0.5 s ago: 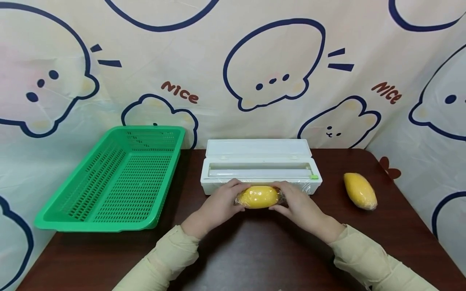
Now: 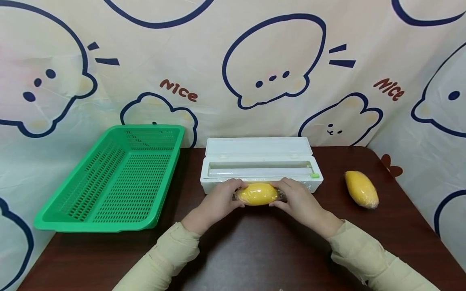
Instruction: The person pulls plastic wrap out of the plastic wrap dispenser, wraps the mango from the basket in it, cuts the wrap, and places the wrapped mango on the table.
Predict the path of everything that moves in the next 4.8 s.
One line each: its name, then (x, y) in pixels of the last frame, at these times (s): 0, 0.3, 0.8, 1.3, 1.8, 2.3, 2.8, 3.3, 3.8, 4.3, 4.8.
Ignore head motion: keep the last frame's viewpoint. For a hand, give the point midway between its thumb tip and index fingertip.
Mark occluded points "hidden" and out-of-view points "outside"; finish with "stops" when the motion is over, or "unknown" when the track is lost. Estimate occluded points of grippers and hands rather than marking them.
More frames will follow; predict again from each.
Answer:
left hand: (241, 197) (241, 195) (241, 197) (241, 198) (240, 196) (253, 202) (251, 199) (249, 196) (249, 193) (240, 191) (240, 191)

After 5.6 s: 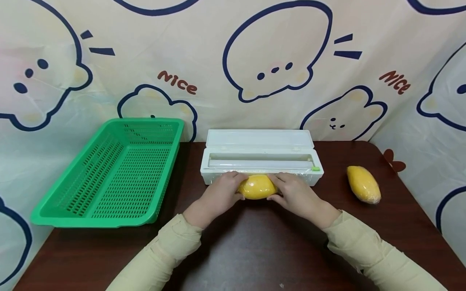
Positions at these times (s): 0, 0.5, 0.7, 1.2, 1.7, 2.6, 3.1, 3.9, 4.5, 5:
yellow mango: (257, 187) (257, 190) (258, 191) (257, 192) (258, 200) (257, 198) (258, 191) (258, 198) (260, 202) (258, 203)
sheet of clear plastic wrap: (259, 180) (259, 183) (260, 184) (260, 185) (259, 191) (258, 190) (260, 185) (262, 190) (264, 194) (261, 195)
left hand: (241, 188) (242, 191) (242, 193) (242, 194) (245, 200) (244, 197) (244, 194) (242, 196) (243, 196) (246, 199)
right hand: (263, 187) (262, 188) (262, 190) (261, 191) (263, 194) (263, 193) (262, 191) (274, 195) (287, 184) (308, 166)

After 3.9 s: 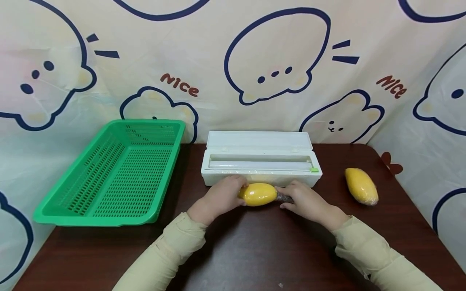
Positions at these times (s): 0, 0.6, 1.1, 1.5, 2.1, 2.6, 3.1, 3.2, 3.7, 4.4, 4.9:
small green slide cutter: (314, 170) (314, 170) (314, 170) (314, 170) (316, 169) (316, 170) (316, 170) (316, 170) (311, 169) (277, 168) (266, 167)
left hand: (242, 196) (243, 197) (246, 199) (264, 186) (308, 169) (304, 171) (306, 173) (306, 173) (301, 172) (269, 172) (259, 172)
right hand: (274, 196) (287, 185) (307, 167) stops

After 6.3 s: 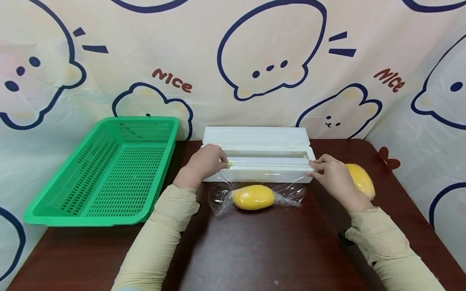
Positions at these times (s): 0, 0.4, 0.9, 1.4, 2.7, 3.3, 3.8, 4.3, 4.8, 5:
small green slide cutter: (230, 164) (230, 164) (229, 164) (229, 164) (212, 163) (204, 162) hidden hidden hidden hidden
left hand: (223, 167) (224, 166) (226, 165) (226, 166) (206, 163) (194, 164) (224, 167) (228, 170) stops
right hand: (304, 167) (304, 168) (304, 168) (307, 167) (288, 170) (287, 170) (288, 169) (288, 170) (287, 178) (287, 181)

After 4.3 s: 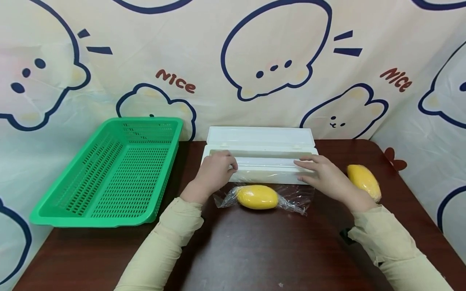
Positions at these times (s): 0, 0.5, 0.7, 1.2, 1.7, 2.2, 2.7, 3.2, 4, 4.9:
left hand: (231, 171) (230, 173) (233, 172) (241, 189) (242, 194) (237, 198) (233, 202) (233, 207) (240, 192) (241, 177)
right hand: (292, 171) (291, 179) (291, 182) (291, 189) (288, 202) (284, 206) (273, 192) (258, 199) (263, 192) (258, 187)

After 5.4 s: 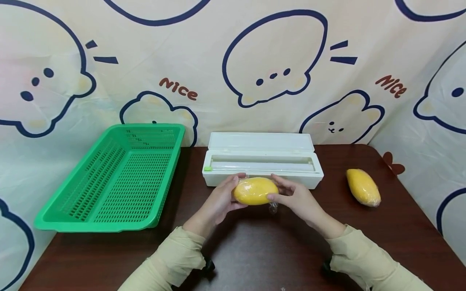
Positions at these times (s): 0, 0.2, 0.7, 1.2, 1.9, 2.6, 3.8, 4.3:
yellow mango: (256, 192) (256, 191) (258, 192) (264, 199) (264, 203) (264, 209) stops
sheet of clear plastic wrap: (257, 192) (257, 192) (258, 192) (264, 199) (264, 203) (264, 209) stops
left hand: (239, 178) (239, 177) (242, 180) (248, 187) (254, 188) (253, 195) stops
right hand: (263, 186) (265, 188) (265, 191) (268, 186) (263, 191) (263, 192) (258, 196) (263, 195)

